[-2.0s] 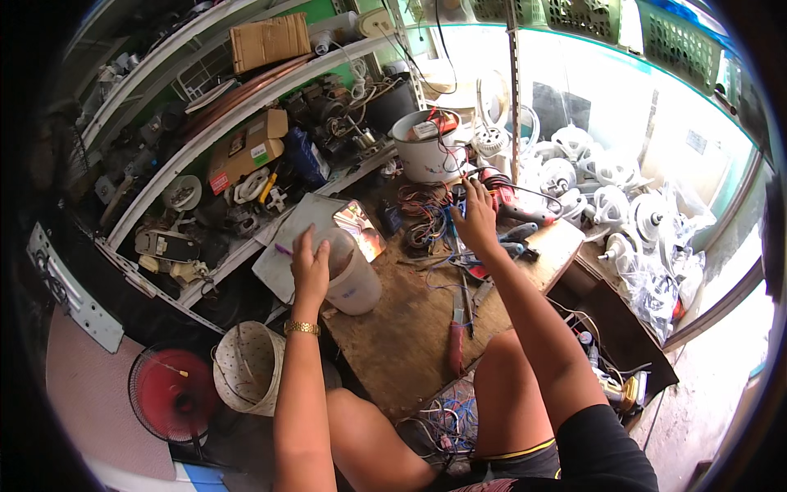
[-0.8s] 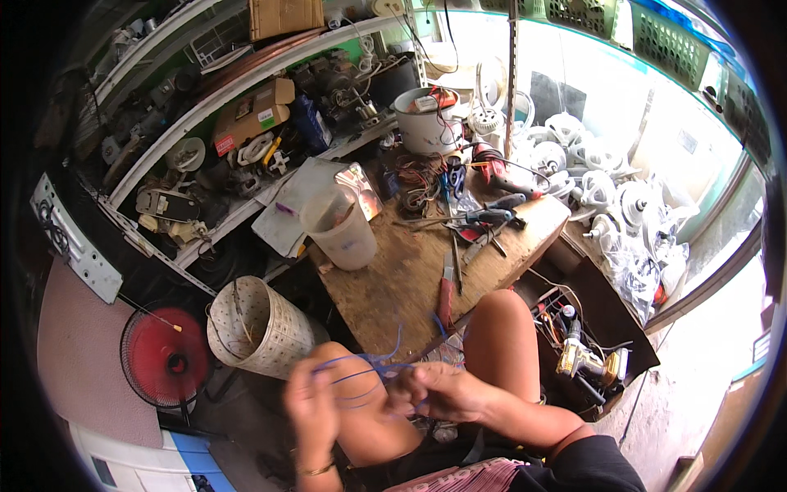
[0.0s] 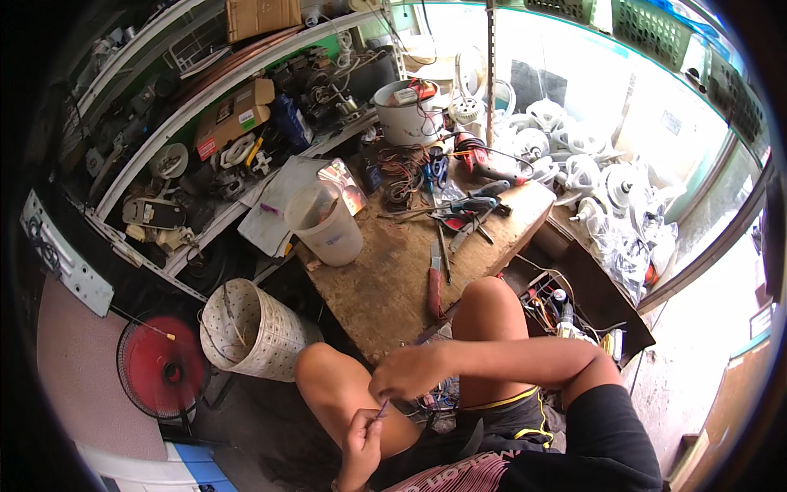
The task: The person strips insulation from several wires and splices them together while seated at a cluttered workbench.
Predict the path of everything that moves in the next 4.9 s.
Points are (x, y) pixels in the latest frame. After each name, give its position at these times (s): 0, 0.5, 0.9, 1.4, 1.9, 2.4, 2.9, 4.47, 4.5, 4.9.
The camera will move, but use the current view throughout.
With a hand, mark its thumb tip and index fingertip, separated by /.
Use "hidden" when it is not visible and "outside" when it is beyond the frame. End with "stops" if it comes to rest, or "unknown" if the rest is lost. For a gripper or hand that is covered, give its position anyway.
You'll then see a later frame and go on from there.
red-handled utility knife: (434, 282) (435, 285) (429, 275) (395, 313) (409, 297) (423, 318) (396, 345) (396, 362) stops
blue insulated wire: (380, 412) (342, 373) (347, 358) (379, 354) (388, 358) (363, 344) (390, 345) (399, 345) stops
left hand: (378, 421)/(384, 417) (339, 388)/(347, 386) (348, 368)/(354, 360) (380, 372)/(383, 366) (383, 371)/(386, 375) (361, 352)/(368, 354) (376, 354)/(380, 358) (379, 365)/(385, 365) stops
right hand: (386, 399)/(385, 398) (432, 274)/(440, 269) (428, 284)/(432, 268) (377, 309)/(384, 322) (400, 288)/(408, 287) (423, 293)/(411, 304) (393, 346)/(388, 344) (392, 365)/(388, 357) (393, 365)/(388, 357) (395, 363)/(393, 361)

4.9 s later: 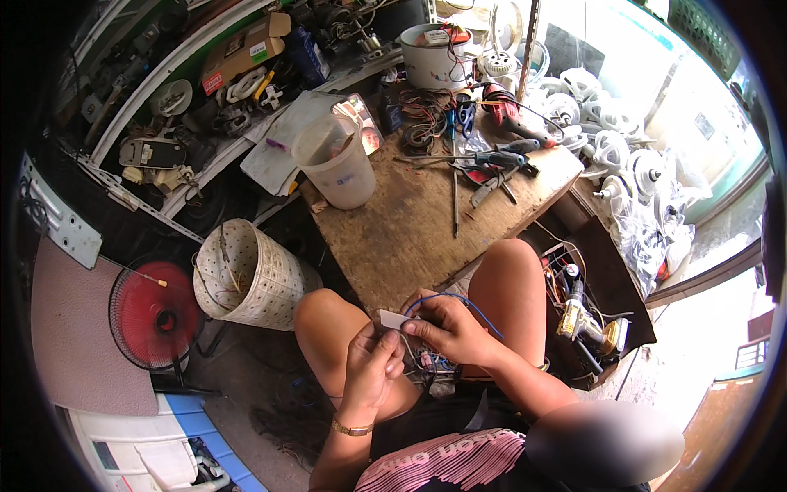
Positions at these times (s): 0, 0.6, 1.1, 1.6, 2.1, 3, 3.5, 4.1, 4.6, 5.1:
red-handled utility knife: (413, 325) (414, 327) (416, 335) (415, 331) (421, 319) (454, 232) (462, 255) (408, 272) (423, 227) (380, 269)
blue insulated wire: (412, 307) (410, 314) (411, 324) (410, 326) (412, 332) (371, 356) (334, 304) (283, 301) (293, 289) (307, 297)
left hand: (391, 330)/(397, 329) (392, 338)/(393, 341) (391, 350)/(395, 355) (394, 355)/(392, 368) (394, 367)/(396, 380) (356, 374)/(363, 378) (313, 323)/(320, 315) (266, 323)/(271, 311) (276, 314)/(280, 301) (294, 313)/(298, 301)
right hand: (404, 326)/(401, 323) (407, 322)/(407, 321) (410, 331)/(411, 330) (414, 329)/(413, 323) (420, 315)/(418, 312) (441, 192)/(435, 200) (427, 225)/(428, 217) (406, 288)/(411, 280) (409, 240)/(411, 231) (357, 267)/(351, 263)

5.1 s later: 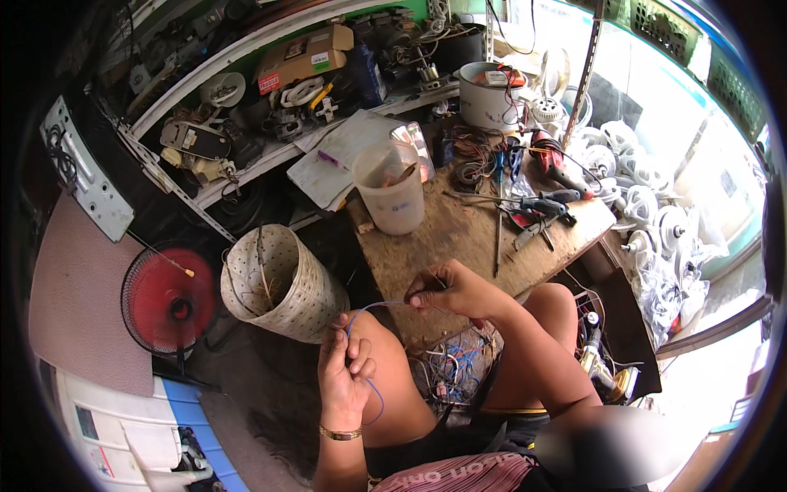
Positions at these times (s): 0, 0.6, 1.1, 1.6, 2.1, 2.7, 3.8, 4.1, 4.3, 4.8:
red-handled utility knife: (453, 303) (475, 324) (480, 261) stops
blue insulated wire: (354, 317) (394, 319) (382, 295) (402, 294) (419, 299) (430, 333) (358, 391) (372, 395) (369, 404) (418, 401)
left hand: (337, 331)/(343, 320) (403, 317)/(400, 308) (402, 306)/(403, 298) (413, 313)/(405, 296) (392, 304)/(405, 297) (353, 313)/(362, 346) (309, 274)/(327, 287) (321, 229)/(337, 233) (240, 211)/(253, 215) (389, 350)/(380, 294)
right hand: (410, 296)/(402, 291) (428, 316)/(423, 324) (419, 260)/(424, 239) (409, 293)/(411, 287) (447, 269)/(440, 273) (473, 262)/(478, 268) (483, 294)/(468, 270) (380, 382)/(356, 302) (385, 403)/(363, 350) (455, 332)/(436, 344)

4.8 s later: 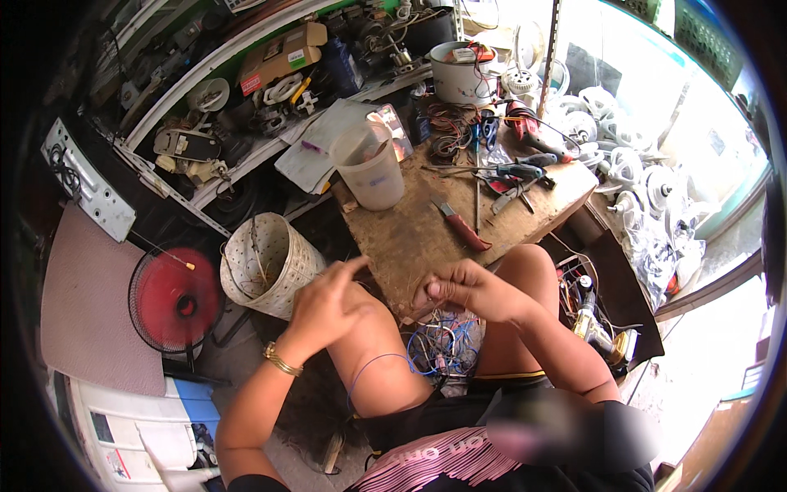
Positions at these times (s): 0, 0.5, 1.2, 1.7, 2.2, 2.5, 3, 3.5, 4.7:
blue insulated wire: (400, 357) (421, 308) (425, 318) (425, 328) (485, 304) (455, 294) (458, 319) (449, 305) (380, 353)
left hand: (374, 312)/(361, 258) (433, 315)/(421, 297) (408, 322)/(406, 339) (412, 320)/(422, 330) (499, 307)/(496, 312) (440, 286)/(443, 304) (456, 304)/(464, 308) (438, 277)/(465, 259) (393, 276)/(422, 248)
right hand: (429, 286)/(414, 301) (426, 284)/(419, 258) (529, 226)/(534, 226) (563, 216)/(557, 211) (524, 292)/(517, 255) (477, 310)/(475, 298) (500, 230)/(495, 261) (458, 279)/(457, 269) (404, 290)/(406, 242)

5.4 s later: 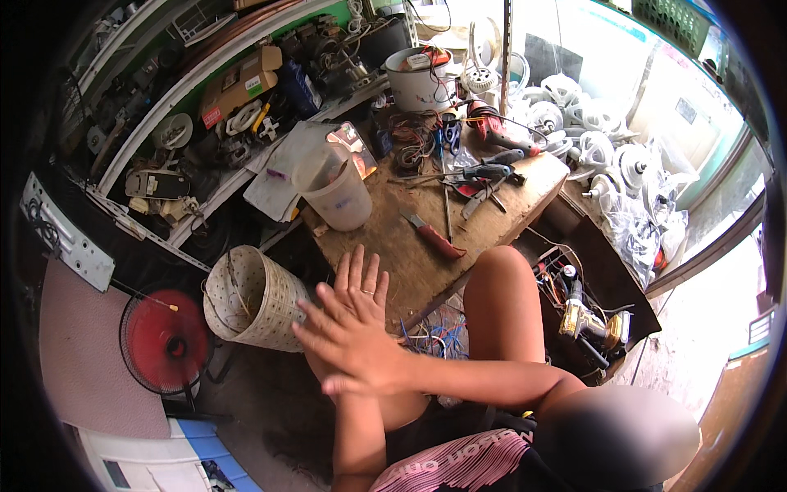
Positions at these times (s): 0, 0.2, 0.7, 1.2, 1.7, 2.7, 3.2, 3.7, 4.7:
blue insulated wire: (386, 386) (392, 388) (386, 355) (385, 350) (382, 347) (412, 308) (388, 306) (373, 305) (357, 321)
left hand: (321, 293)/(351, 252) (330, 289)/(354, 251) (308, 274)/(309, 266) (362, 318)/(366, 306) (361, 340)/(363, 336) (320, 265)/(324, 269) (372, 294)/(362, 261) (308, 284)/(325, 306) (281, 286)/(295, 307)
right hand: (322, 375)/(300, 316) (323, 284)/(323, 235) (379, 328)/(363, 320) (400, 312)/(392, 306) (428, 318)/(412, 308) (502, 233)/(485, 212) (418, 304)/(422, 306) (418, 311)/(412, 311) (408, 294)/(401, 306)

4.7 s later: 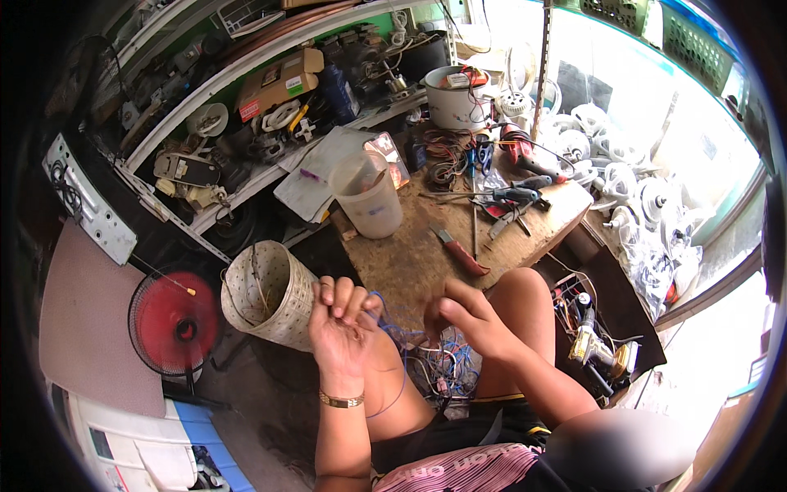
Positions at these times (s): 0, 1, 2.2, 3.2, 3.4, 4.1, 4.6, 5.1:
blue insulated wire: (386, 323) (434, 298) (466, 311) (458, 309) (462, 309) (448, 298) (440, 307) (439, 310)
left hand: (315, 282)/(328, 304) (231, 287)/(243, 301) (409, 340)/(394, 336) (275, 330)/(263, 332) (294, 344)/(285, 349) (274, 300)/(308, 285) (325, 297)/(340, 279) (335, 324)/(318, 330)
right hand: (438, 302)/(429, 313) (624, 260)/(626, 258) (597, 267)/(588, 273) (608, 274)/(607, 292) (628, 258)/(616, 252) (582, 268)/(572, 261) (459, 321)/(462, 312) (531, 290)/(546, 285)

